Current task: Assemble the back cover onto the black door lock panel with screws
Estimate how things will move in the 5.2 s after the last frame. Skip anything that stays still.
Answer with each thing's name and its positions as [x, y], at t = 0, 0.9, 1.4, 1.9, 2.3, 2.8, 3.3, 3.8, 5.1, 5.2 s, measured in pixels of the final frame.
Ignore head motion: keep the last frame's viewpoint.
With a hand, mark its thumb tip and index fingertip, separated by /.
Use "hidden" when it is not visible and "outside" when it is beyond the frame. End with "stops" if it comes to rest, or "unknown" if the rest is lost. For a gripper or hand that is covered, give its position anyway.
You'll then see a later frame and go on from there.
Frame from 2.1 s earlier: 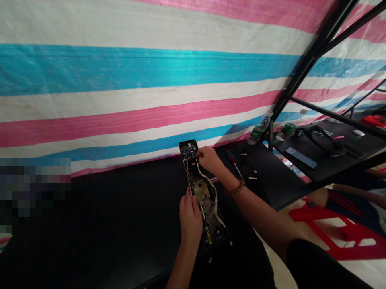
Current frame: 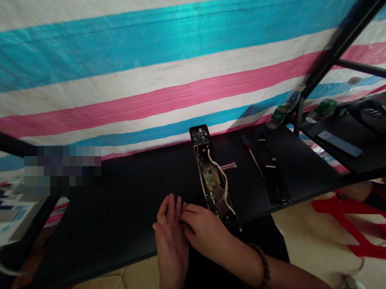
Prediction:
left hand: [151, 220]/[167, 197] [180, 183]/[182, 182] [177, 192]/[178, 192] [180, 192]/[179, 190] [176, 192]/[174, 189] [179, 193]/[175, 190] [186, 194]/[186, 190] [190, 195]/[189, 194] stops
right hand: [183, 222]/[177, 227] [187, 218]/[189, 221] [188, 214]/[189, 219] [186, 215]/[189, 218] [183, 213]/[185, 211] [180, 216]/[183, 214] [235, 152]/[234, 154] [235, 141]/[233, 140] [230, 176]/[227, 172] [230, 175]/[227, 172]

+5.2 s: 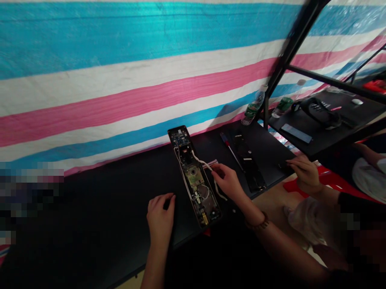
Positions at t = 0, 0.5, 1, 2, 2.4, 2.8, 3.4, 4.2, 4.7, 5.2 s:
black back cover plate: [249, 161] [249, 161] [248, 162] [247, 162] [247, 163] [246, 171] [198, 176] [201, 181] [198, 178] [195, 181]
white lock cable: [213, 174] [214, 175] [214, 175] [216, 171] [207, 168] [191, 167] [179, 156] [161, 164] [208, 187] [208, 187]
left hand: [174, 196]/[175, 197] [174, 196]/[173, 196] [231, 210]/[235, 201] [240, 196]/[246, 194] [213, 191]/[217, 186] [182, 178]/[182, 173] [153, 165]/[139, 146] [159, 170]/[164, 161] [204, 218]/[209, 201] [191, 184]/[179, 174]
right hand: [212, 173]/[210, 171] [256, 179]/[259, 171] [258, 184]/[255, 176] [256, 184]/[259, 189] [255, 180]/[258, 174] [261, 201]/[264, 189] [233, 227]/[233, 202] [229, 223]/[232, 204] [219, 209]/[220, 196] [215, 212]/[218, 193]

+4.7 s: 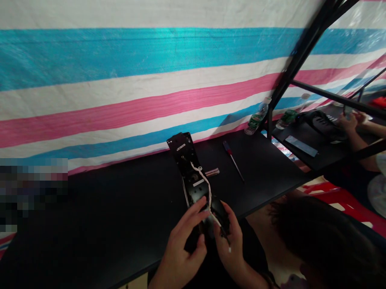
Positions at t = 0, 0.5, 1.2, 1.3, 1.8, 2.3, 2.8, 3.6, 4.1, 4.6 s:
black door lock panel: [191, 193] [191, 193] [195, 187] stops
screwdriver with red and purple handle: [232, 157] [232, 157] [232, 157] [232, 157] [232, 157] [232, 157] [232, 157] [231, 156] [244, 147] [256, 150]
left hand: [201, 227]/[207, 210] [191, 191]/[179, 179] [190, 186]/[184, 179] [190, 187]/[186, 180] [192, 186]/[187, 183] [191, 183]/[190, 181] [169, 194]/[166, 186] [172, 199]/[172, 198] [178, 200]/[170, 199] [178, 199]/[172, 198]
right hand: [217, 220]/[220, 205] [214, 222]/[217, 202] [217, 234]/[209, 194] [220, 218]/[212, 188] [205, 194]/[198, 188] [197, 158]/[193, 158] [212, 147]/[214, 145] [231, 159]/[233, 161] [233, 158]/[230, 161] [239, 162]/[235, 162]

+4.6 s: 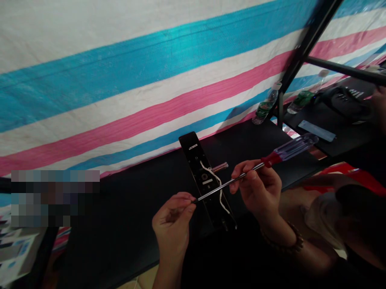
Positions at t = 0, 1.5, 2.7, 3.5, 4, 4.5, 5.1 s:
screwdriver with red and purple handle: [265, 163] [265, 164] [263, 170] [261, 169] [273, 155] [243, 149] [225, 111]
left hand: [194, 203]/[188, 204] [199, 197]/[197, 197] unknown
right hand: [248, 172]/[245, 171] [249, 168]/[246, 169] [257, 163]/[253, 166] [255, 164]/[252, 165] [271, 148]/[267, 148] [239, 144]/[238, 146] [215, 116]/[214, 120]

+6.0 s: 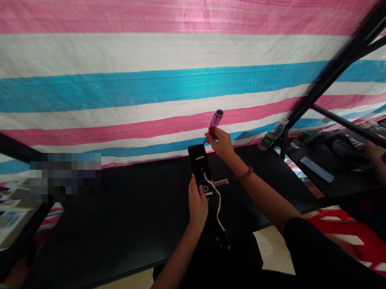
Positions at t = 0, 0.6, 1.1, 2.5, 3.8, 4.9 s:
screwdriver with red and purple handle: [213, 127] [208, 130] [209, 126] [219, 134] [243, 199] [250, 201]
left hand: [200, 186]/[194, 174] [200, 187]/[196, 173] [200, 187]/[196, 173] [199, 189]/[194, 175] [177, 198]/[179, 199] [193, 207]/[191, 209]
right hand: [205, 134]/[206, 136] [199, 137]/[202, 136] [202, 137]/[203, 135] [204, 138]/[206, 142] [227, 199]/[222, 198] [230, 204]/[224, 203]

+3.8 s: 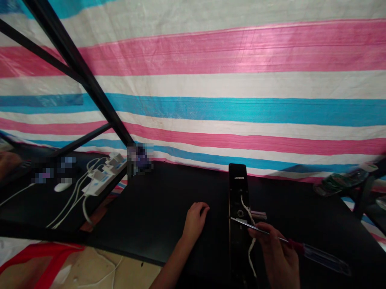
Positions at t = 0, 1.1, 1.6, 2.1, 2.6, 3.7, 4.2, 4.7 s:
screwdriver with red and purple handle: [293, 244] [307, 252] [272, 244] [309, 239] [309, 226] [296, 247] [290, 249] [314, 261]
left hand: [209, 208]/[211, 210] [230, 225]/[227, 226] [267, 285]/[269, 278] [245, 225]/[239, 209] [236, 222]/[229, 206] stops
right hand: [271, 234]/[262, 231] [277, 243]/[267, 237] [270, 242]/[265, 239] [295, 230]/[284, 228] [282, 214]/[274, 213] [268, 227]/[263, 223] [263, 228]/[255, 224] [278, 239]/[269, 237]

